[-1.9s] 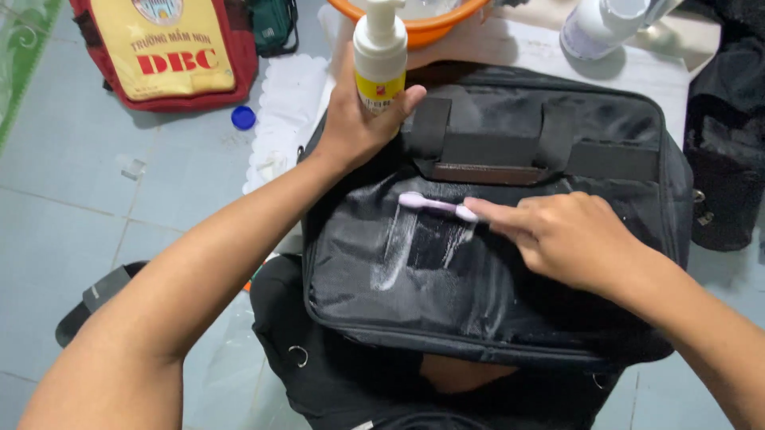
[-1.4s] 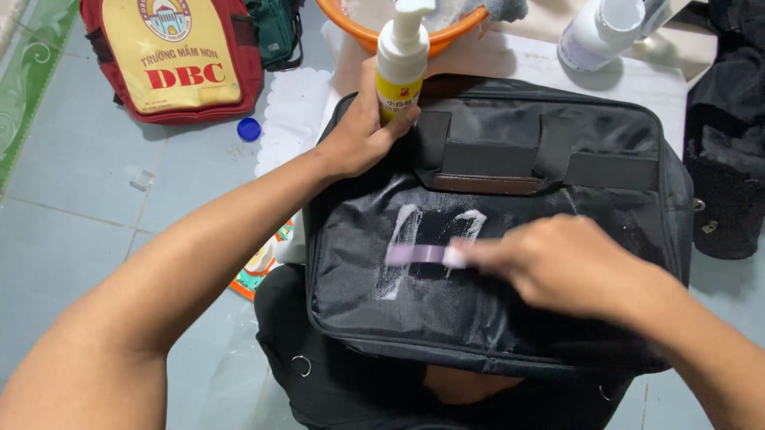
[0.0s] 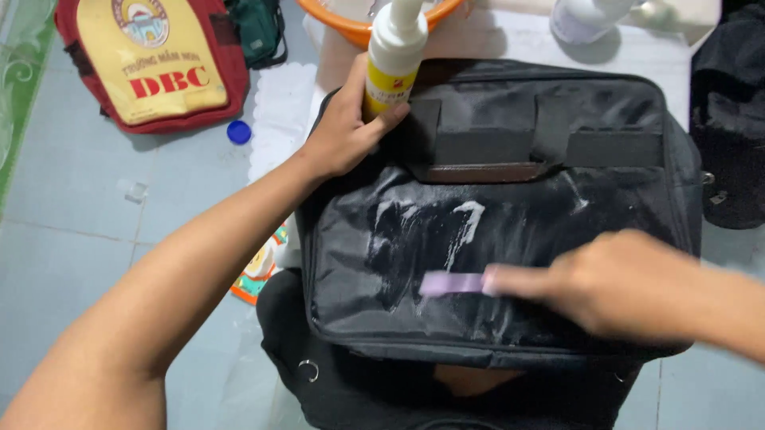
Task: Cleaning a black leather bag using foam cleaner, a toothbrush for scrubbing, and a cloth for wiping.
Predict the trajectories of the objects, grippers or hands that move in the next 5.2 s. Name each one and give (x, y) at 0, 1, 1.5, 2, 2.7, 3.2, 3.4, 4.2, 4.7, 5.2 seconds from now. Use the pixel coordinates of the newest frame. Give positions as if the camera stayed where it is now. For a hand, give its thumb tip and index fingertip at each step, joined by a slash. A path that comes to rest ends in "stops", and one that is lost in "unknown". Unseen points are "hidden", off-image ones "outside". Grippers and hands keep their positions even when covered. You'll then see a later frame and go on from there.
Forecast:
white foam pump bottle with yellow label: (394, 57) (389, 76) (390, 71) (390, 70) (390, 65) (392, 65) (392, 65) (395, 65) (390, 61) (379, 59)
purple and white toothbrush: (486, 283) (472, 265) (523, 339) (468, 281) (452, 289) (547, 251) (510, 258) (457, 255) (419, 223) (442, 222)
right hand: (569, 298)/(490, 275) (532, 285)/(476, 247) (603, 348)/(532, 328) (532, 297)/(473, 265) (524, 312)/(454, 277) (581, 299)/(562, 255) (522, 299)/(524, 260) (467, 290)/(469, 244) (435, 256)/(433, 215) (458, 255)/(451, 214)

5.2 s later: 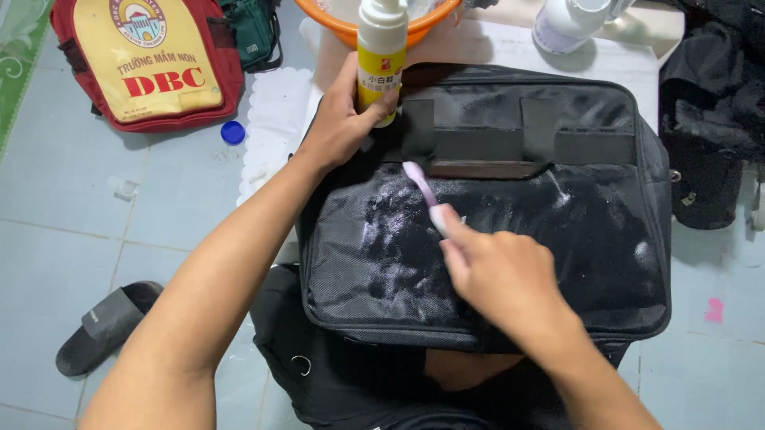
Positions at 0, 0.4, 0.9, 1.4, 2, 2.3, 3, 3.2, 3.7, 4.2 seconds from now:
purple and white toothbrush: (438, 216) (413, 219) (403, 198) (408, 217) (416, 252) (463, 273) (352, 275) (351, 267) (345, 274) (346, 251)
right hand: (453, 248)/(446, 209) (443, 254)/(421, 207) (436, 210)/(410, 182) (446, 227)/(411, 200) (479, 263)/(419, 241) (507, 268)/(465, 268) (373, 266)/(356, 266) (373, 257)/(356, 255) (365, 258)/(346, 262) (365, 239)/(351, 241)

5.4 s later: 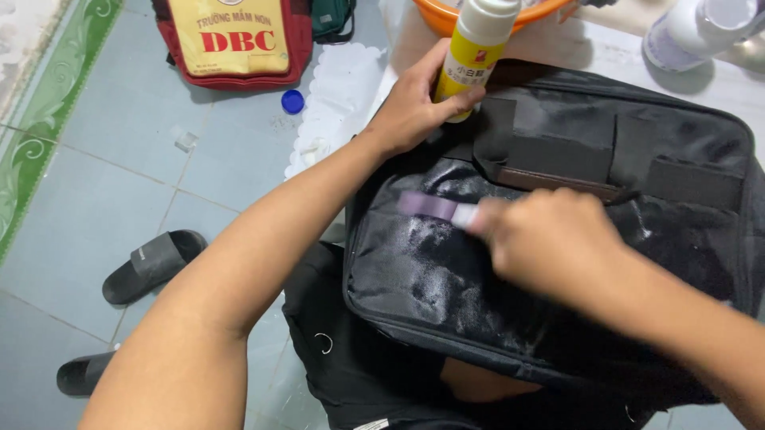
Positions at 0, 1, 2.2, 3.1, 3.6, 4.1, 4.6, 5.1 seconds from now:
white foam pump bottle with yellow label: (476, 50) (391, 168) (416, 71) (478, 44) (482, 47) stops
purple and white toothbrush: (465, 215) (622, 325) (624, 328) (451, 253) (492, 198) (477, 199) (482, 237) (512, 189)
left hand: (483, 98)/(479, 58) (377, 180)/(446, 139) (455, 62)/outside (492, 99)/(485, 25) (491, 102)/(486, 30) stops
right hand: (486, 225)/(501, 223) (643, 353)/(639, 340) (643, 353)/(635, 340) (494, 278)/(452, 250) (532, 229)/(495, 196) (525, 227)/(480, 196) (522, 257)/(481, 238) (556, 223)/(520, 184)

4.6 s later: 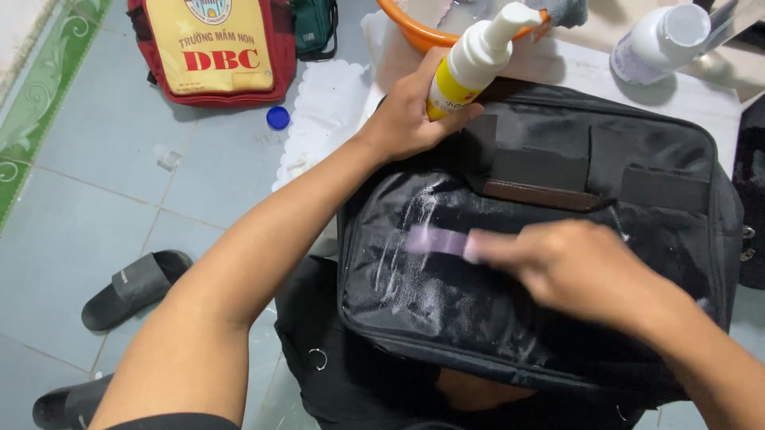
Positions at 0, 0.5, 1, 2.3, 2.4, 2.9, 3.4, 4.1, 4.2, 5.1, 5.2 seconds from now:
white foam pump bottle with yellow label: (471, 67) (469, 66) (467, 61) (465, 58) (467, 55) (467, 54) (469, 56) (469, 59) (468, 55) stops
purple and white toothbrush: (472, 247) (499, 201) (454, 222) (412, 234) (430, 218) (412, 225) (409, 233) (467, 217) (434, 286) (519, 212) (514, 205)
right hand: (511, 266)/(472, 248) (542, 232)/(507, 196) (496, 250)/(460, 213) (454, 258)/(417, 229) (474, 242)/(435, 218) (455, 252)/(421, 220) (455, 262)/(416, 225) (509, 250)/(471, 207) (485, 314)/(437, 275) (553, 252)/(526, 207) (549, 240)/(524, 198)

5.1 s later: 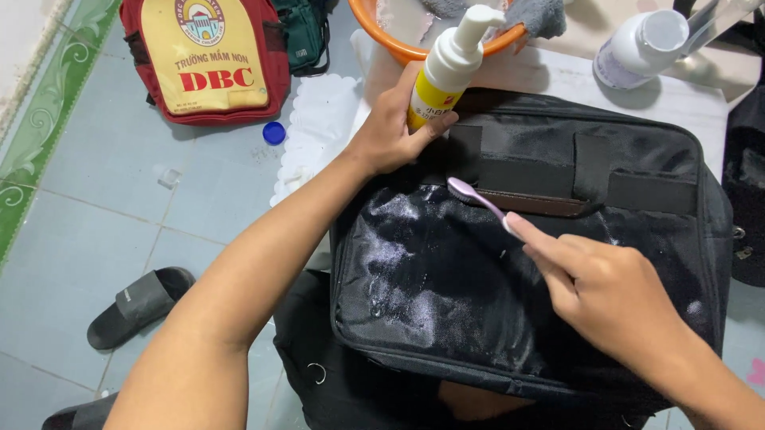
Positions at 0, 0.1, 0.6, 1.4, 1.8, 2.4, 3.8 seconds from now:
purple and white toothbrush: (507, 222) (502, 215) (510, 235) (395, 281) (393, 311) (406, 323) (560, 328)
left hand: (459, 123)/(446, 65) (459, 123)/(446, 65) (456, 122)/(444, 68) (454, 124)/(442, 68) (457, 124)/(445, 69) (457, 124)/(445, 72) (440, 128)/(437, 80)
right hand: (542, 260)/(513, 217) (537, 248)/(511, 208) (563, 269)/(522, 225) (434, 309)/(398, 273) (444, 335)/(398, 306) (456, 349)/(410, 316) (592, 366)/(567, 330)

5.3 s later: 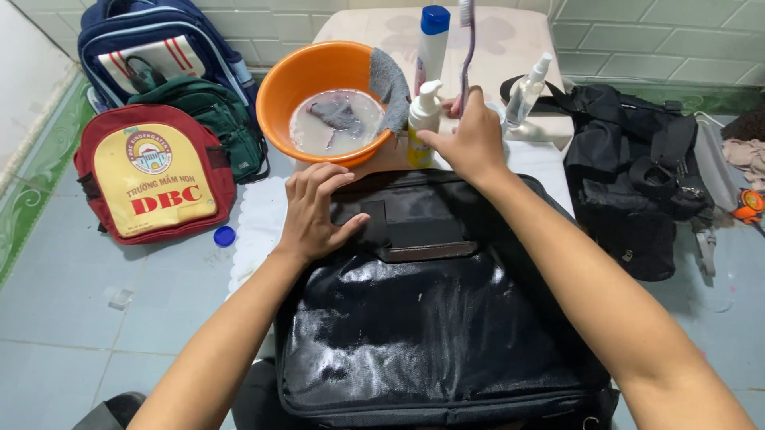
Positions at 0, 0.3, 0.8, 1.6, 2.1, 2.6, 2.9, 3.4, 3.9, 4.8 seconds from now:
purple and white toothbrush: (465, 72) (565, 134) (482, 157) (439, 149) stops
small wet grey and pink cloth: (336, 116) (336, 116) (336, 116) (326, 116) (321, 65) (326, 69) (318, 70) (315, 67) (314, 63) (301, 79)
left hand: (371, 215)/(352, 172) (373, 210)/(357, 172) (363, 206)/(343, 214) stops
right hand: (424, 136)/(459, 114) (546, 152)/(577, 171) (516, 148)/(508, 136) (332, 112)/(331, 106) (313, 54)/(319, 55) (313, 70)/(308, 61) (301, 60)/(311, 83) (312, 44)/(314, 81) (306, 55)/(313, 77) (297, 55)/(296, 75)

